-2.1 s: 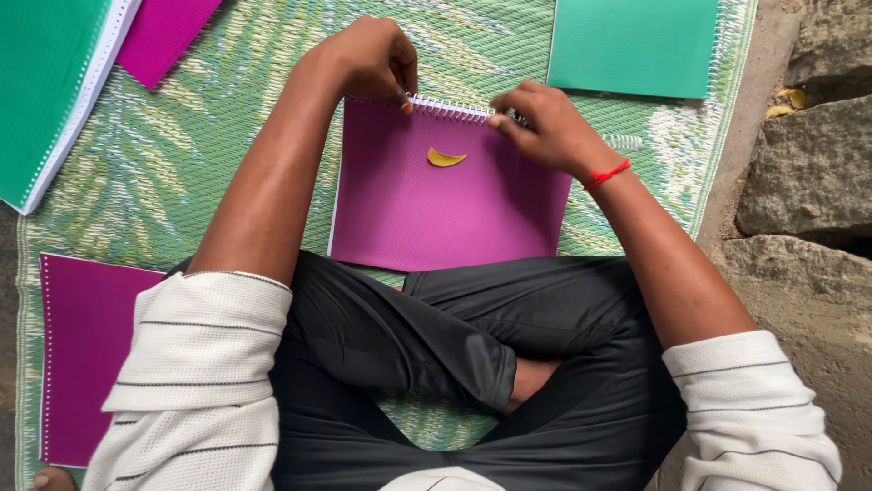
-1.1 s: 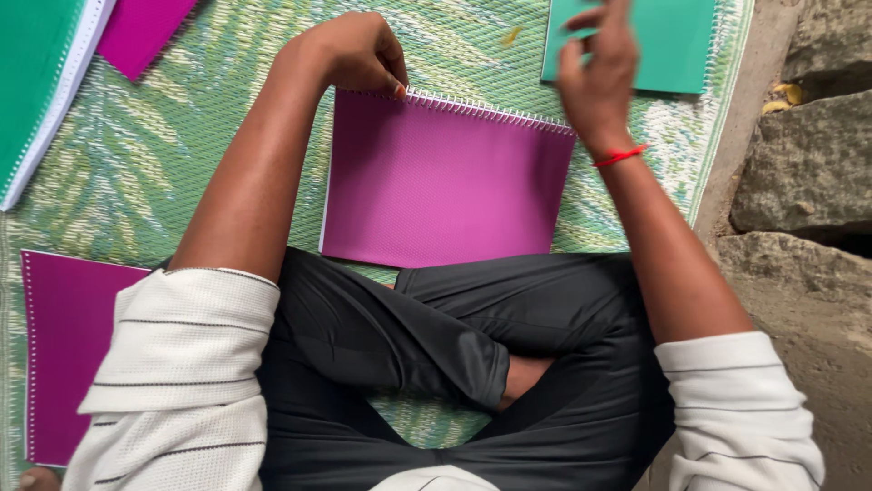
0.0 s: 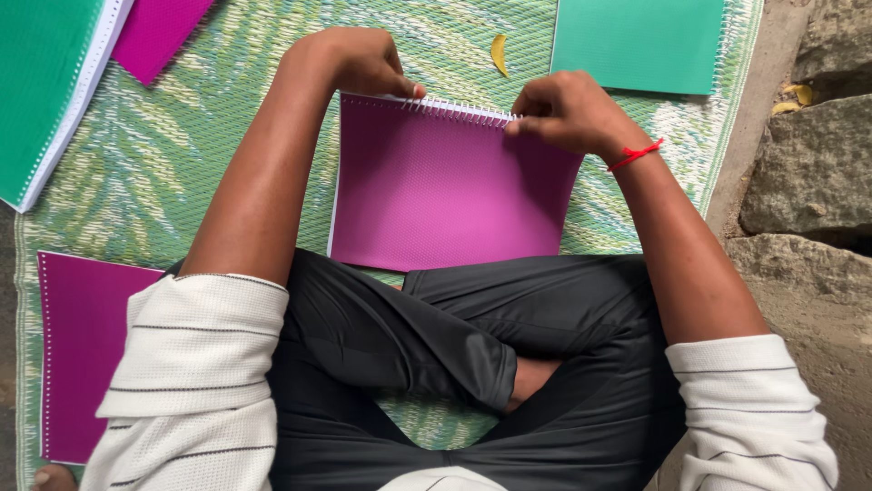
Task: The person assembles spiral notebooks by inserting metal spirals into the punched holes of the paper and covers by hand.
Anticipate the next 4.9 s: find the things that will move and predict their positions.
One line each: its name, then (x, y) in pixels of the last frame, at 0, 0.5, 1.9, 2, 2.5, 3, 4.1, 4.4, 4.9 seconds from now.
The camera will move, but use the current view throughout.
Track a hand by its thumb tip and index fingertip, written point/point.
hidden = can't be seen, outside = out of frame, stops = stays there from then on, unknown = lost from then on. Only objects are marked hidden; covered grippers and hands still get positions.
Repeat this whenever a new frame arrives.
purple-covered notebook: (452, 187) (452, 185) (459, 181) (458, 182) (459, 181) (459, 181) (460, 181) (460, 181) (474, 186)
left hand: (422, 100)/(395, 87) (424, 100)/(395, 87) (409, 107)/(391, 90) (407, 111)/(385, 87) (406, 118)/(387, 88) (406, 104)/(396, 86) (410, 98)/(388, 85) (414, 89)/(395, 73) (407, 47)/(407, 84)
right hand: (511, 128)/(520, 115) (497, 129)/(512, 112) (496, 115)/(502, 97) (491, 117)/(499, 96) (488, 115)/(505, 101) (487, 112)/(497, 99) (490, 112)/(493, 107) (492, 120)/(498, 100) (513, 107)/(526, 115)

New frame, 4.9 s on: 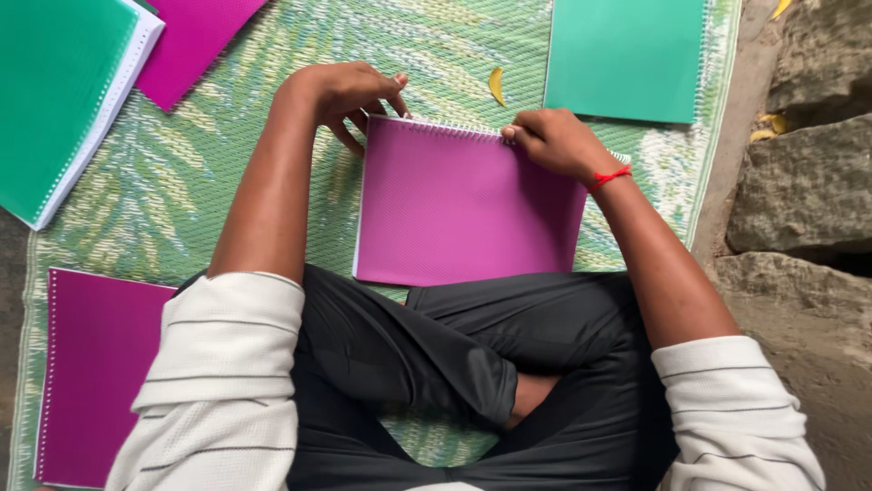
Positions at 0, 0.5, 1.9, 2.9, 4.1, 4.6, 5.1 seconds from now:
left hand: (406, 79)/(406, 112) (413, 96)/(410, 122) (420, 133)/(406, 136) (416, 131)/(402, 133) (410, 132)/(413, 128) (405, 157)/(404, 131) (412, 150)/(404, 140)
right hand: (507, 133)/(519, 139) (512, 138)/(517, 143) (512, 140)/(518, 139) (506, 148)/(517, 137) (501, 145)/(508, 145) stops

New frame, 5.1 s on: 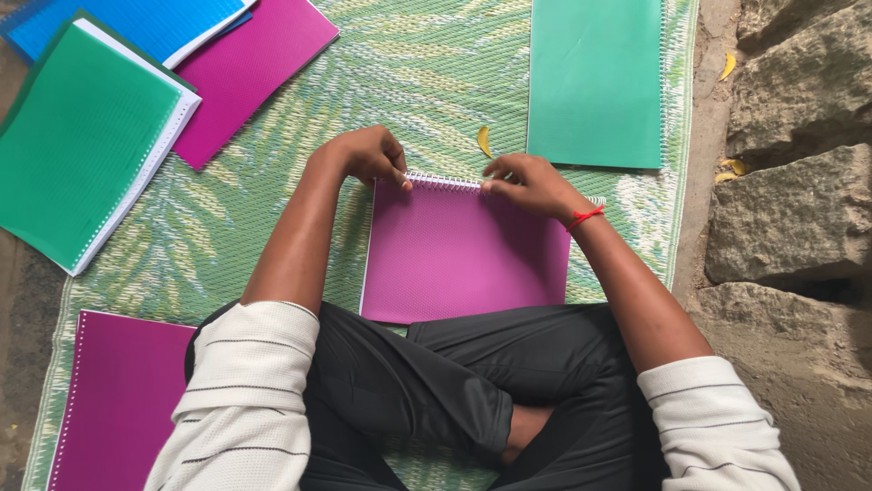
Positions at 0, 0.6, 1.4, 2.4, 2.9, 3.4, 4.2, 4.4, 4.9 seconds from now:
left hand: (408, 189)/(401, 180) (414, 188)/(390, 185) (419, 171)/(402, 174) (414, 163)/(397, 166) (409, 177)/(406, 172) (414, 179)/(401, 181) (413, 171)/(403, 177) (410, 184)/(409, 171) (407, 187)/(400, 177)
right hand: (485, 188)/(491, 178) (487, 201)/(489, 182) (482, 186)/(492, 182) (473, 196)/(480, 179) (463, 193)/(476, 181) (466, 181)/(472, 182) (461, 191)/(468, 183) (458, 189)/(468, 181) (467, 184)/(474, 184)

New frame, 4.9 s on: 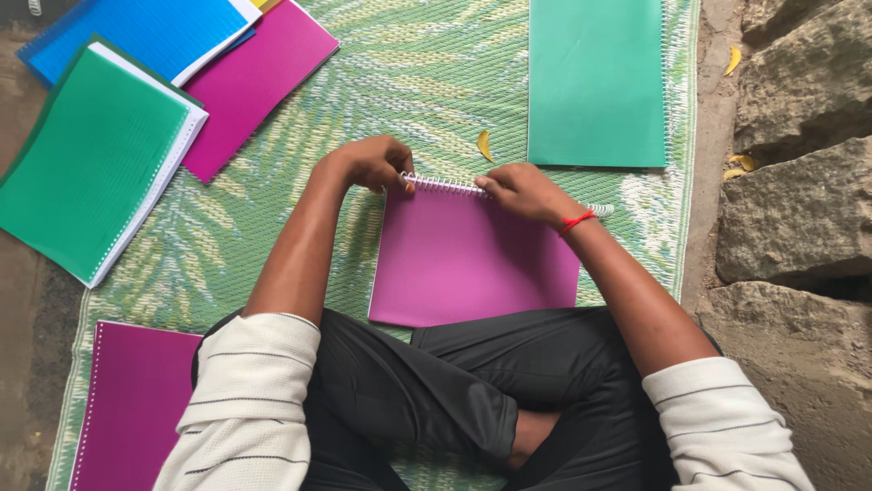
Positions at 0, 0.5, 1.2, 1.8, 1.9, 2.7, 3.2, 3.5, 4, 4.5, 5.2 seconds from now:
left hand: (413, 192)/(406, 183) (418, 165)/(401, 171) (411, 179)/(408, 173) (411, 184)/(412, 175) (408, 187)/(409, 177) (387, 204)/(391, 187) (402, 210)/(394, 188) (397, 201)/(391, 190) (400, 198)/(396, 194) (397, 185)/(408, 177) (389, 186)/(402, 177)
right hand: (473, 188)/(481, 188) (479, 188)/(489, 192) (475, 198)/(480, 184) (463, 197)/(468, 179) (461, 195)/(465, 179) (440, 200)/(445, 188) (443, 189)/(445, 187) (438, 200)/(443, 186) (434, 187)/(444, 184) (437, 192)/(443, 195) (430, 197)/(433, 187)

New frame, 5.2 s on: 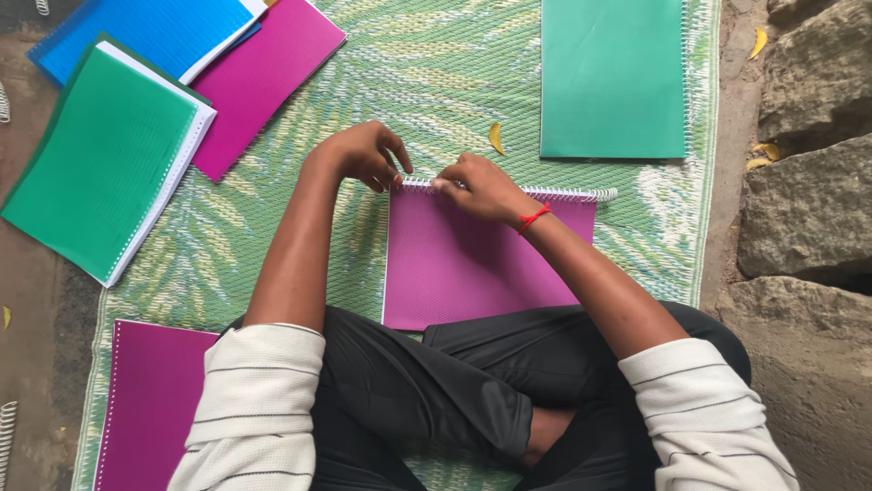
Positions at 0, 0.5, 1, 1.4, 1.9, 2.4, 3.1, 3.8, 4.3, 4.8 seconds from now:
left hand: (395, 182)/(408, 173) (399, 193)/(405, 176) (412, 187)/(402, 182) (418, 176)/(403, 182) (417, 184)/(423, 181) (391, 191)/(405, 180) (383, 173)/(391, 171) (382, 176)/(395, 164) (394, 169)/(401, 159) (399, 175)/(402, 167)
right hand: (436, 192)/(440, 182) (433, 196)/(440, 177) (440, 192)/(452, 170) (441, 190)/(451, 175) (432, 192)/(445, 177) (484, 186)/(480, 188) (463, 182)/(468, 184) (464, 174)/(465, 174) (461, 179)/(464, 174) (453, 180)/(463, 170)

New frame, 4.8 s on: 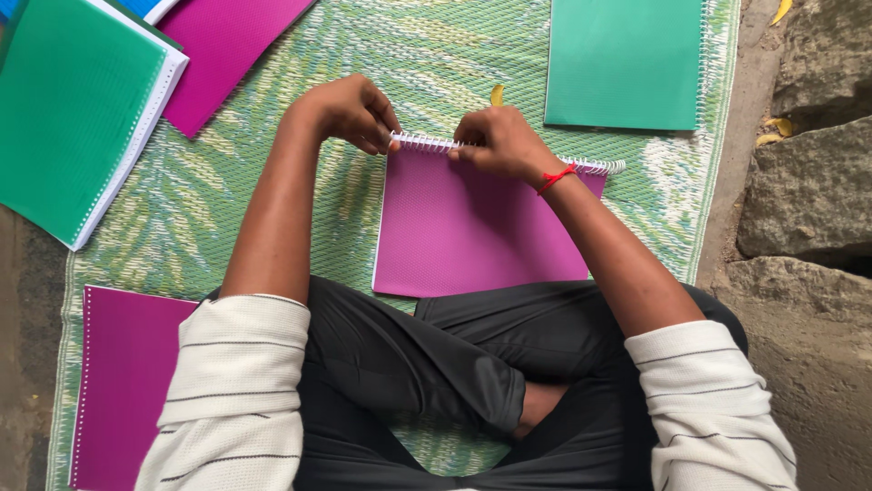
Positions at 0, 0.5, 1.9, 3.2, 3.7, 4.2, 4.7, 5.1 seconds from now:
white spiral binding coil: (507, 153) (508, 151) (493, 158) (489, 164) (492, 160) (483, 163) (488, 165) (492, 166)
left hand: (392, 146)/(395, 137) (390, 141)/(398, 130) (372, 146)/(386, 139) (371, 172)/(374, 155) (374, 162)/(382, 154) (373, 174)/(373, 158) (374, 171)/(381, 156) (387, 171)/(386, 157)
right hand: (449, 153)/(460, 143) (450, 156)/(463, 139) (580, 175)/(570, 164) (572, 187)/(565, 166) (571, 163)/(560, 163) (552, 177)/(535, 159) (551, 170)/(530, 158) (537, 170)/(526, 160)

